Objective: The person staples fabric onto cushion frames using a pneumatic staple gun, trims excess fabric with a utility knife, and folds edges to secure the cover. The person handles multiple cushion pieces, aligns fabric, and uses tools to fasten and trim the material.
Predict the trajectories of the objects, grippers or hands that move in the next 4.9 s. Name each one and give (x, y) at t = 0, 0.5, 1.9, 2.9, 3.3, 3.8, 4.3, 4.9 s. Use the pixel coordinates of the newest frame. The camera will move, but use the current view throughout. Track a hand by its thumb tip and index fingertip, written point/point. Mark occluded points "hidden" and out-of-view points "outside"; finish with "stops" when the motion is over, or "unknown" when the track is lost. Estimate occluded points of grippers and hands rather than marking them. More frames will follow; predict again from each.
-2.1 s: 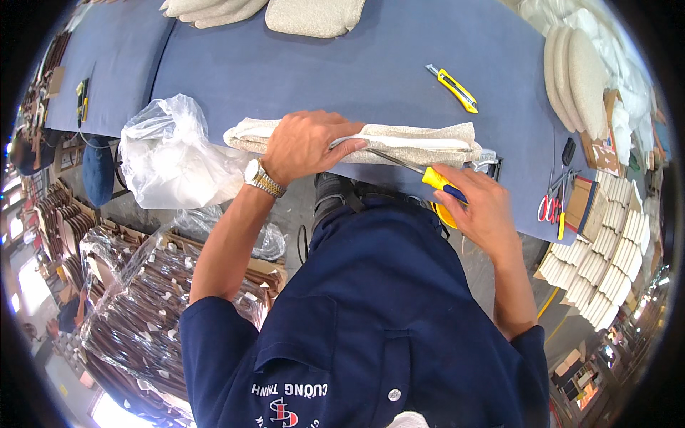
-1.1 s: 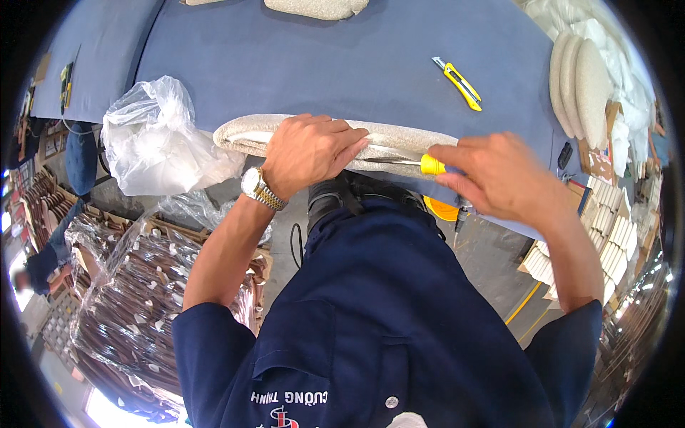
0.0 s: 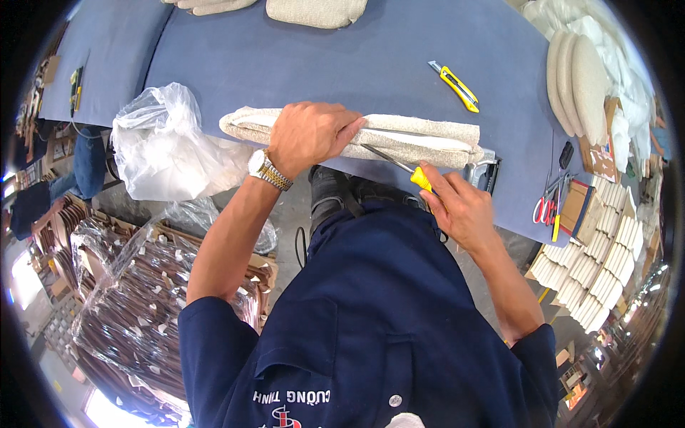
beige fabric-covered cushion: (355, 137) (357, 134) (357, 122) (356, 128) (356, 124) (358, 113) (357, 132) (355, 143)
yellow and blue handled screwdriver: (418, 175) (429, 179) (417, 163) (425, 170) (421, 155) (404, 169) (451, 194) (427, 185)
left hand: (360, 122)/(352, 119) (364, 131)/(354, 124) (368, 112)/(354, 112) (367, 120)/(351, 119) (366, 114)/(355, 114) (366, 102)/(351, 100) (370, 130)/(358, 126) (367, 145)/(361, 139)
right hand: (424, 193)/(422, 164) (436, 198)/(439, 172) (419, 183)/(428, 159) (436, 192)/(433, 163) (434, 180)/(429, 151) (402, 191)/(413, 163) (445, 226)/(463, 195) (445, 211)/(436, 180)

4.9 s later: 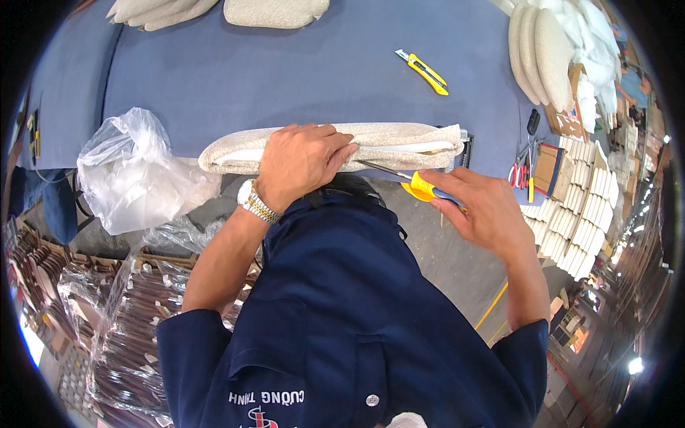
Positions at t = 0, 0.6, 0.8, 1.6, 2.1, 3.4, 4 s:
beige fabric-covered cushion: (340, 148) (342, 146) (339, 147) (341, 135) (342, 131) (339, 130) (336, 143)
yellow and blue handled screwdriver: (418, 181) (411, 180) (406, 187) (403, 195) (393, 197) (370, 199) (413, 186)
left hand: (353, 148)/(345, 142) (351, 134)/(340, 131) (349, 135)/(337, 132) (359, 138)/(343, 128) (354, 130)/(339, 122) (359, 128)/(344, 118) (361, 139)/(346, 133)
right hand: (439, 202)/(426, 175) (424, 195)/(423, 177) (419, 201)/(416, 178) (410, 210)/(410, 192) (392, 217)/(402, 190) (373, 212)/(376, 194) (415, 205)/(421, 179)

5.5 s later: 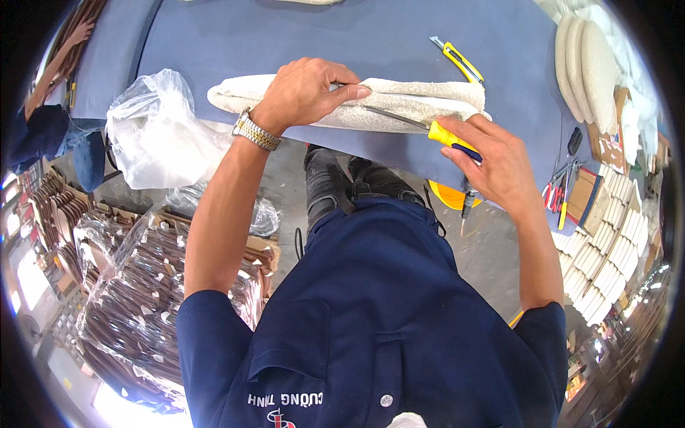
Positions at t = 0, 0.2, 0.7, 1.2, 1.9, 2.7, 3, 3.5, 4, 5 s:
beige fabric-covered cushion: (351, 104) (350, 106) (348, 110) (336, 105) (333, 98) (354, 103) (353, 110) (343, 112) (338, 110) (336, 128)
yellow and blue handled screwdriver: (435, 131) (433, 131) (430, 139) (432, 131) (437, 128) (432, 138) (425, 142) (430, 140) (428, 133) (419, 147)
left hand: (367, 95)/(350, 91) (367, 96)/(350, 92) (368, 98)/(354, 97) (377, 108)/(363, 88) (386, 109)/(363, 96) (379, 92)/(363, 84) (372, 117)/(363, 106) (293, 53)/(302, 53) (338, 137)/(315, 87) (335, 145)/(335, 118)
right hand: (445, 152)/(441, 121) (443, 152)/(439, 120) (439, 142)/(437, 144) (441, 155)/(453, 129) (449, 131)/(459, 133) (431, 151)/(448, 138) (429, 155)/(442, 143) (433, 155)/(449, 142) (432, 143)/(445, 134) (424, 153)/(435, 148)

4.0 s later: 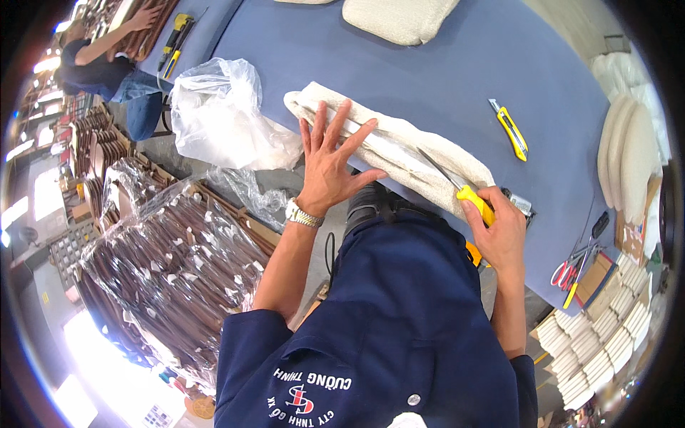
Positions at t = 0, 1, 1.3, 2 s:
beige fabric-covered cushion: (391, 152) (385, 167) (383, 174) (386, 158)
yellow and blue handled screwdriver: (463, 193) (452, 203) (446, 214) (459, 193)
left hand: (385, 175)/(376, 126) (381, 182)/(386, 158) (377, 186)/(381, 172) (332, 116)/(334, 101)
right hand: (464, 203)/(478, 197) (455, 210)/(466, 207) (448, 221)/(459, 216) (461, 200)/(471, 199)

